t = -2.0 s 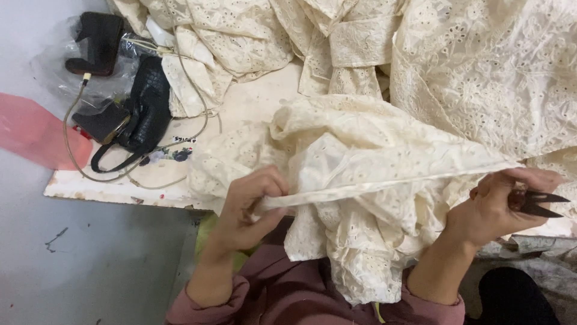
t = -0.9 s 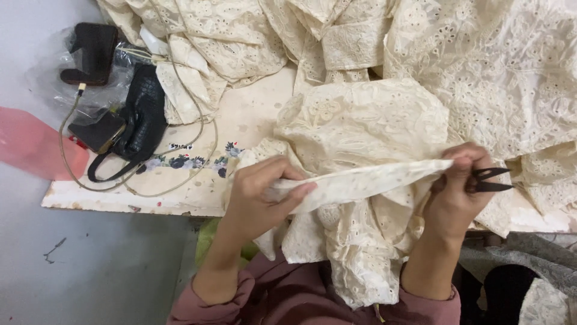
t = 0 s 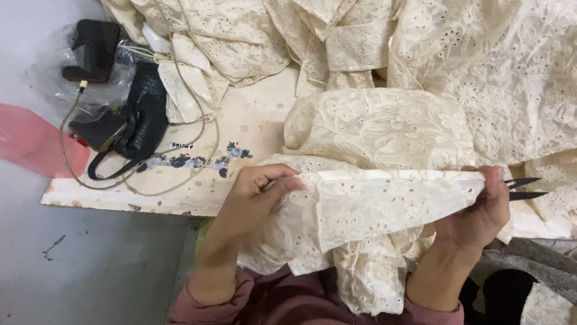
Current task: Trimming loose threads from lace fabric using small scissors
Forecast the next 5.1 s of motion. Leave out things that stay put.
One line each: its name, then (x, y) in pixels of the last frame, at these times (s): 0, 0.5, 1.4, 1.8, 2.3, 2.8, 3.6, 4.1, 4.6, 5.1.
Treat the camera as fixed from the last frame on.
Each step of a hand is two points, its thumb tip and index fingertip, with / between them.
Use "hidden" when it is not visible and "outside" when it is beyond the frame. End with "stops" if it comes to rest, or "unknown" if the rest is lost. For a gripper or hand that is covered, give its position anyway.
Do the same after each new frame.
small black thread snips: (516, 189) (393, 213) (531, 181) (520, 176) (412, 215) (455, 218) (382, 211) (488, 237) (531, 200) (575, 209)
cream lace garment: (365, 185) (365, 172) (369, 186) (368, 185) (361, 177) (363, 176) (363, 177) (365, 180) (374, 178) (374, 181)
left hand: (303, 183)/(307, 194) (349, 200)/(341, 220) (353, 252)/(339, 187) (297, 191)/(290, 191) (341, 212)/(339, 206) (354, 217)/(359, 211) (357, 212)/(357, 203) (361, 230)/(356, 248) (292, 189)/(292, 192) (279, 169)/(283, 171)
right hand: (493, 173)/(476, 202) (365, 210)/(372, 179) (519, 152)/(499, 168) (510, 152)/(499, 167) (382, 197)/(373, 193) (416, 191)/(414, 190) (379, 210)/(392, 210) (460, 239)/(444, 232) (511, 175)/(491, 178) (563, 180)/(552, 199)

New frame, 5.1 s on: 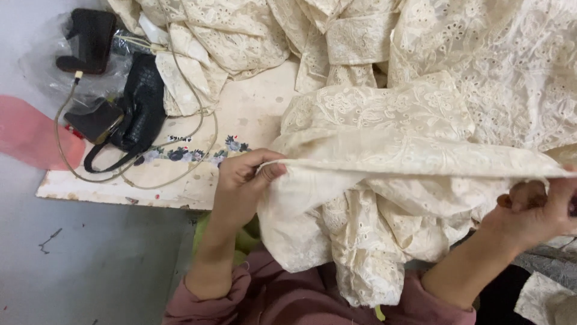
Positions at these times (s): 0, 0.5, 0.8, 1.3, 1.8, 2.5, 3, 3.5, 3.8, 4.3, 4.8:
small black thread snips: (572, 204) (401, 200) (494, 193) (540, 214) (401, 216) (516, 203) (492, 184) (438, 220) (463, 237) (526, 242) (541, 236)
cream lace garment: (374, 176) (375, 163) (371, 175) (379, 176) (364, 165) (351, 169) (338, 176) (339, 179) (340, 178) (341, 175) (346, 184)
left hand: (279, 163)/(283, 166) (337, 199)/(344, 191) (303, 182)/(307, 179) (273, 179)/(287, 184) (315, 192)/(321, 196) (280, 151)/(259, 165) (287, 179)/(282, 180) (255, 164)/(265, 176) (244, 162)/(248, 157) (233, 160)/(192, 148) (296, 199)/(298, 136)
right hand: (561, 175)/(549, 195) (365, 198)/(361, 184) (454, 173)/(448, 182) (524, 181)/(511, 184) (378, 183)/(362, 192) (498, 172)/(506, 185) (462, 158)/(477, 143) (428, 194)/(421, 194) (472, 226)/(449, 205) (504, 213)/(485, 206) (528, 193)/(523, 201)

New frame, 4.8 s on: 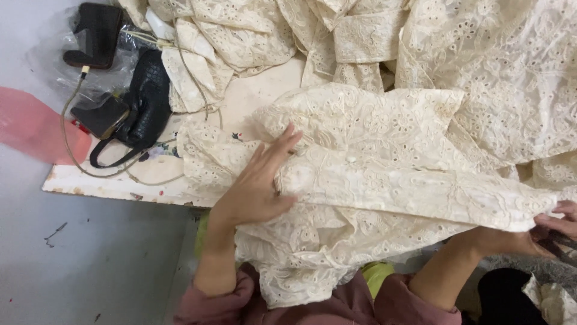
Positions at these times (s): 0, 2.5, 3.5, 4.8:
small black thread snips: (554, 244) (401, 198) (523, 175) (543, 232)
cream lace garment: (352, 185) (333, 176) (345, 189) (349, 190)
left hand: (301, 200)/(304, 135) outside/(384, 314) (186, 291)/(206, 284) (219, 156)/(229, 166)
right hand: (541, 198)/(536, 207) (368, 196)/(373, 165) (488, 167)/(515, 155) (543, 199)/(516, 206)

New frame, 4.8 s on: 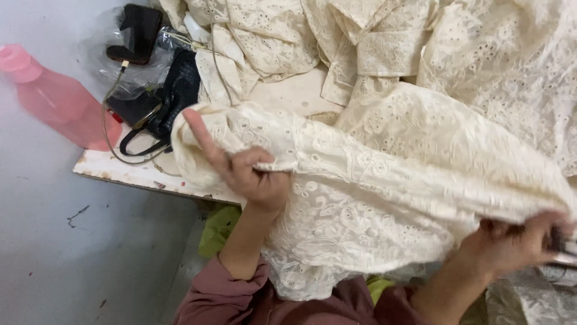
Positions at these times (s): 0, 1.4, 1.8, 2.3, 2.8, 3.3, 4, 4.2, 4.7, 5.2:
small black thread snips: (559, 246) (403, 234) (530, 257) (428, 173) (441, 174) (345, 245) (386, 163) (408, 170) (378, 102) (384, 94)
cream lace garment: (370, 190) (372, 237) (424, 264) (356, 264) hidden hidden hidden hidden hidden hidden
cream lace garment: (388, 52) (388, 52) (388, 52) (388, 52) (464, 57) (436, 121) (410, 132) (390, 137) (383, 128) (405, 97)
left hand: (259, 142)/(265, 153) (354, 265)/(357, 238) (392, 307)/(411, 283) (363, 148)/(350, 134) (316, 210)/(335, 207) (325, 151)/(332, 139) (331, 255)/(353, 236) (331, 187)/(321, 167) (334, 217)/(347, 184) (340, 204)/(352, 171)
right hand: (560, 213)/(532, 219) (374, 237)/(372, 199) (484, 224)/(481, 210) (399, 161)/(401, 151) (422, 153)/(432, 131) (329, 242)/(334, 219) (362, 160)/(373, 132) (379, 152)/(389, 135) (377, 103)/(386, 83) (384, 98)/(404, 66)

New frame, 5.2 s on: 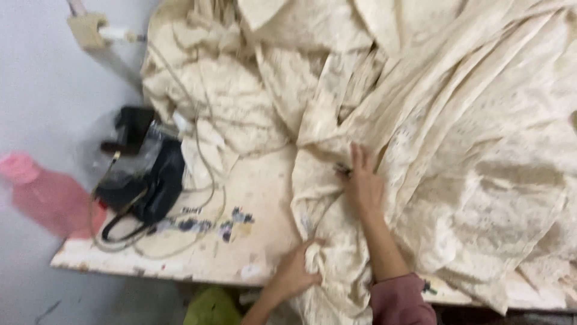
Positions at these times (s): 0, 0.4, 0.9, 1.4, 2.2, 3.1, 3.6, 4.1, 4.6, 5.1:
small black thread snips: (344, 171) (359, 204) (402, 215) (367, 248) (392, 214) (352, 248) (354, 277) (345, 259) (389, 273) (386, 273)
cream lace garment: (356, 176) (363, 168) (354, 194) (339, 209) (333, 220) (321, 224) (325, 222) (326, 223) (327, 231) (323, 235)
left hand: (317, 280)/(325, 244) (320, 244)/(306, 204) (299, 220)/(283, 185) (279, 280)/(282, 269) (276, 204)/(267, 196) (305, 238)/(304, 230) (304, 224)/(307, 220) (333, 268)/(320, 260) (319, 248)/(314, 245) (325, 258)/(328, 258)
right hand: (345, 174)/(356, 148) (350, 196)/(346, 189) (375, 205)/(390, 192) (350, 229)/(355, 223) (372, 203)/(376, 202) (329, 235)/(342, 213) (344, 279)/(328, 266) (322, 250)/(328, 234) (361, 256)/(358, 254) (361, 251)/(372, 218)

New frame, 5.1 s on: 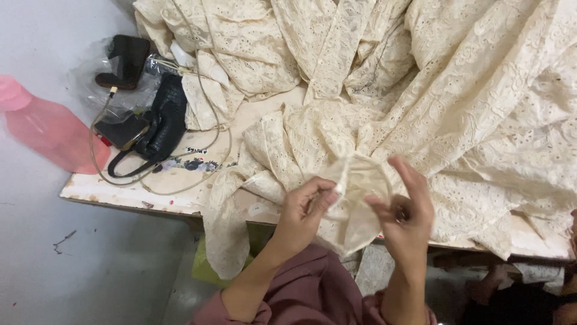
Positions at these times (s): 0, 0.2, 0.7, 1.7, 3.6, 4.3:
small black thread snips: (401, 213) (397, 198) (391, 230) (401, 238) (397, 226) (386, 228)
left hand: (338, 197)/(340, 197) (331, 202)/(327, 202) (317, 196)/(333, 211) (339, 215)/(308, 223) (338, 214)/(325, 233) (333, 210)/(329, 236)
right hand: (376, 191)/(392, 157) (372, 177)/(369, 178) (369, 194)/(370, 203) (367, 247)/(381, 225) (389, 242)/(388, 205) (366, 215)/(365, 208)

